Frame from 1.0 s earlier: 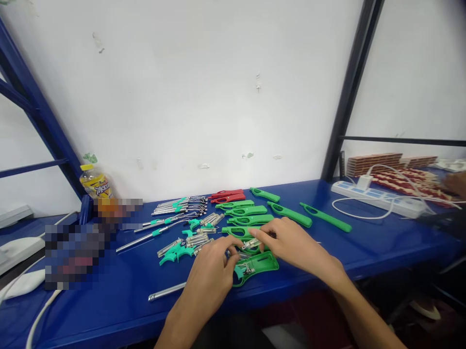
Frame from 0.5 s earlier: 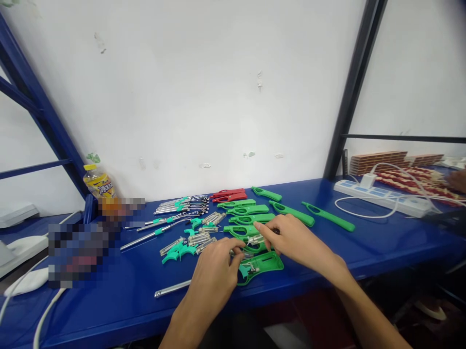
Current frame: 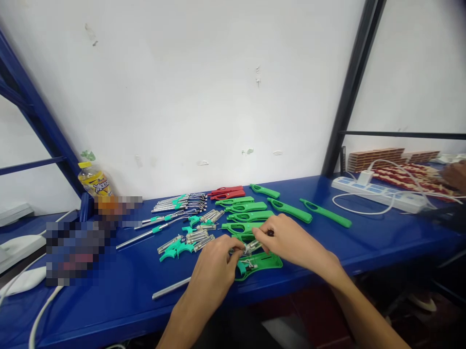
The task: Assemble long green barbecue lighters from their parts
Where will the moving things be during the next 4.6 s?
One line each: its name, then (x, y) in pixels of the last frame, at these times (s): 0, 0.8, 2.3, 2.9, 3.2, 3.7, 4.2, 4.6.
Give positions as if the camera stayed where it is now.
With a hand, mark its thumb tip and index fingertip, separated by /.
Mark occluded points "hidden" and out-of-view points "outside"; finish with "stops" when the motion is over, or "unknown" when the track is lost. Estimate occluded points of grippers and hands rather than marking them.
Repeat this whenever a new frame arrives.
clear lighter gas tank: (253, 246) (254, 247) (253, 246) (253, 246) (252, 249) (255, 248) (261, 250) (260, 257)
small black-handled screwdriver: (270, 233) (269, 232) hidden hidden hidden hidden (277, 240) (276, 242)
left hand: (238, 250)/(246, 254) (239, 250)/(248, 252) (238, 246)/(244, 255) (240, 247)/(245, 257) (238, 248)/(244, 258) (243, 273)/(242, 259) (242, 275)/(241, 270) (238, 277)/(238, 274)
right hand: (257, 230)/(275, 253) (255, 229)/(274, 252) (249, 229)/(271, 252) (252, 231)/(274, 254) (249, 233)/(274, 255) (245, 233)/(258, 246) (255, 259)/(260, 252) (255, 260)/(260, 259)

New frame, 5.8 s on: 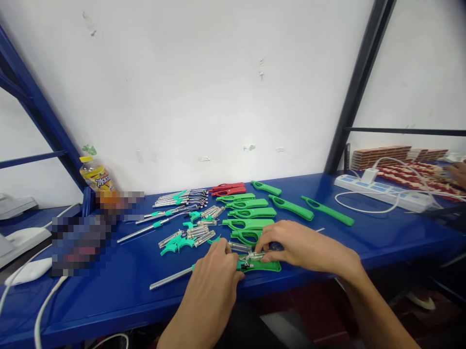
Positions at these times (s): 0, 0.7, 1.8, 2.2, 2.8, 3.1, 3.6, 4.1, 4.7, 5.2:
green lighter shell half with teal trigger: (258, 265) (255, 273) (256, 272) (257, 271) (257, 272) (257, 272) (254, 273) (249, 274) stops
metal lighter barrel with teal collar: (181, 274) (187, 271) (184, 271) (184, 270) (184, 270) (184, 270) (173, 272) (192, 273) stops
left hand: (235, 272)/(237, 270) (238, 282)/(236, 281) (236, 279)/(246, 257) (237, 278)/(249, 262) (236, 278)/(249, 265) (235, 279)/(248, 267) (218, 273)/(231, 256) (205, 270)/(215, 275) (204, 270)/(212, 285) (200, 273)/(214, 281)

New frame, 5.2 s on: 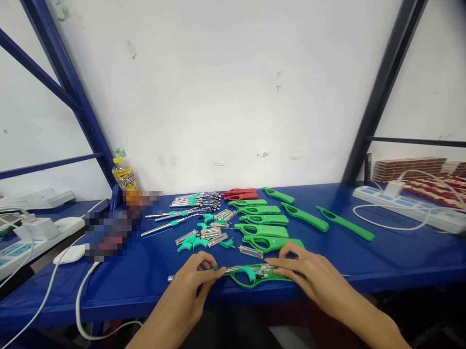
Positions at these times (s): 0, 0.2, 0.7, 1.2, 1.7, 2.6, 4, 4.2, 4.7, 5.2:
green lighter shell half: (346, 223) (346, 223) (346, 223) (346, 223) (346, 223) (346, 223) hidden (268, 267) (263, 267) (261, 268)
small black-handled screwdriver: hidden hidden hidden hidden hidden hidden hidden (328, 277) (312, 276) (308, 278)
left hand: (214, 271)/(227, 280) (209, 272)/(228, 275) (209, 269)/(228, 275) (210, 264)/(229, 269) (213, 263)/(229, 264) (254, 281)/(264, 272) (218, 263)/(227, 244) (218, 265)/(231, 249) (225, 267)/(237, 258) (223, 266)/(238, 262)
right hand: (277, 268)/(262, 262) (277, 268)/(263, 263) (277, 267)/(263, 262) (277, 264)/(274, 267) (279, 265)/(274, 272) (279, 265)/(275, 274) unknown

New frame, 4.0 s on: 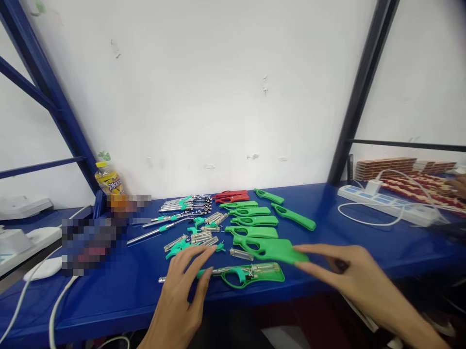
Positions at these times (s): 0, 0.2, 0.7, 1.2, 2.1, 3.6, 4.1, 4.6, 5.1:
metal lighter barrel with teal collar: (198, 274) (197, 277) (191, 279) (192, 278) (197, 276) (172, 281) (166, 282) (162, 283) (159, 283)
small black-handled screwdriver: hidden (315, 276) (301, 276) (297, 278) (288, 280) stops
left hand: (208, 269)/(217, 248) (209, 271)/(222, 253) (216, 273)/(228, 263) (214, 272)/(229, 267) (199, 274)/(208, 263) (222, 283)/(234, 266) (230, 288)/(233, 266) (226, 285)/(233, 268) (221, 278)/(230, 270)

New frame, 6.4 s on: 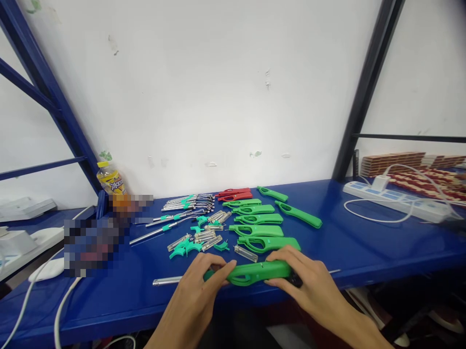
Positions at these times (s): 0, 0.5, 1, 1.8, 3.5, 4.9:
green lighter shell half with teal trigger: (258, 277) (260, 278) (259, 278) (264, 289) (269, 317) (251, 267)
metal lighter barrel with teal collar: (180, 280) (202, 274) (202, 277) (167, 292) (196, 296) (163, 257)
green lighter shell half: (258, 269) (260, 271) (259, 272) (264, 281) (269, 310) (252, 260)
left hand: (217, 275)/(241, 263) (218, 275)/(232, 257) (212, 273)/(225, 265) (216, 297)/(227, 276) (254, 318)/(259, 298) (220, 261)/(227, 267)
right hand: (268, 276)/(267, 266) (271, 274)/(270, 273) (273, 275)/(269, 272) (291, 287)/(279, 273) (272, 321)/(265, 315) (249, 272)/(245, 259)

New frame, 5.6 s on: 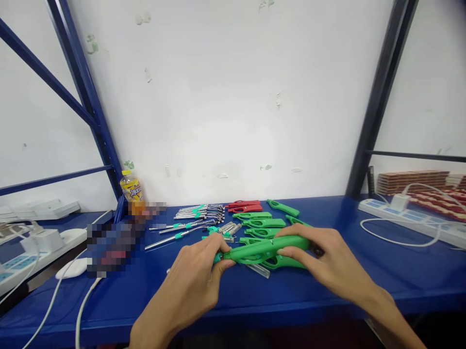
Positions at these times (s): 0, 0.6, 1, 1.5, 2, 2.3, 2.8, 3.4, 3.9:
green lighter shell half with teal trigger: (266, 255) (267, 255) (267, 284) (265, 294) (258, 292) (253, 291) stops
metal lighter barrel with teal collar: (202, 261) (203, 265) (180, 279) (207, 284) (206, 284) (207, 284) (206, 290) (210, 284) (211, 283)
green lighter shell half: (267, 247) (270, 246) (268, 276) (267, 286) (259, 284) (253, 283) (253, 280) stops
left hand: (226, 257)/(229, 259) (226, 251)/(229, 265) (227, 272)/(233, 283) (226, 284)/(233, 272) (224, 281)/(234, 283) (220, 283)/(230, 280) (221, 283)/(230, 296) (216, 286)/(236, 286) (214, 283)/(238, 287)
right hand: (278, 245)/(276, 241) (273, 247)/(272, 239) (274, 288)/(272, 274) (274, 292)/(268, 280) (247, 303)/(245, 273) (238, 288)/(242, 285) (239, 282)/(241, 281) (242, 277)/(244, 278) (242, 278)/(244, 278)

